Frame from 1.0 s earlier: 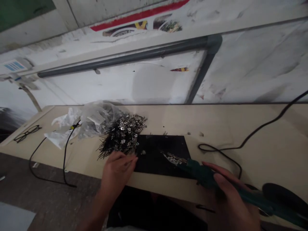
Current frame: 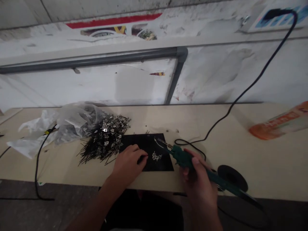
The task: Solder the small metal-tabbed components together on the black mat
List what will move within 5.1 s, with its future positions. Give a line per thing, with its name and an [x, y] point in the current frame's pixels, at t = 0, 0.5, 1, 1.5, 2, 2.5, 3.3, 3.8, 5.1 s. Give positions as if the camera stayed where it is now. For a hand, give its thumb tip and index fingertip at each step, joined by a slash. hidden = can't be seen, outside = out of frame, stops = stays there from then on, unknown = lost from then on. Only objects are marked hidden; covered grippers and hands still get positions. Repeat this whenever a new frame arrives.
green soldering iron: [197, 167] [196, 166] [194, 166] [196, 171] [187, 180] [184, 178] [183, 177] [183, 177] [190, 168]
left hand: [144, 157]/[146, 157] [132, 147]/[132, 142] [133, 138]/[132, 141] [124, 160]/[129, 157] [130, 166]/[132, 166] [132, 162]/[133, 164] [133, 161]/[134, 164] stops
right hand: [192, 156]/[185, 151] [191, 156]/[185, 151] [191, 156]/[185, 151] [188, 163]/[183, 158] [176, 171]/[173, 168] [175, 171]/[172, 167] [174, 170]/[173, 167] [173, 170]/[173, 167] [185, 159]/[182, 154]

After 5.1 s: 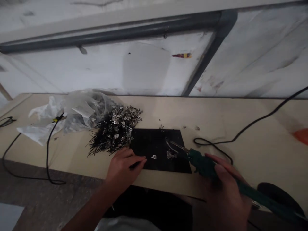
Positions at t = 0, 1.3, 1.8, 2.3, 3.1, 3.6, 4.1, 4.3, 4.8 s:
green soldering iron: [218, 173] [230, 174] [231, 174] [229, 174] [214, 180] [211, 180] stops
left hand: [144, 157]/[146, 158] [156, 156]/[157, 154] [151, 142]/[152, 139] [148, 145]/[149, 146] [138, 163]/[143, 164] [146, 159]/[146, 163] stops
right hand: [212, 162]/[207, 155] [223, 160]/[215, 155] [227, 161]/[215, 155] [224, 160]/[214, 155] [202, 170]/[195, 164] [197, 169]/[193, 165] stops

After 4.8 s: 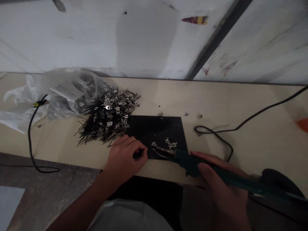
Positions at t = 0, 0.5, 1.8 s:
green soldering iron: [209, 169] [210, 170] [211, 134]
small metal-tabbed component: [154, 144] [154, 145] [139, 136]
left hand: [142, 148]/[142, 152] [142, 148]/[142, 152] [122, 141]/[128, 139]
right hand: [196, 160]/[193, 155] [195, 159]/[193, 154] [211, 123]/[199, 126]

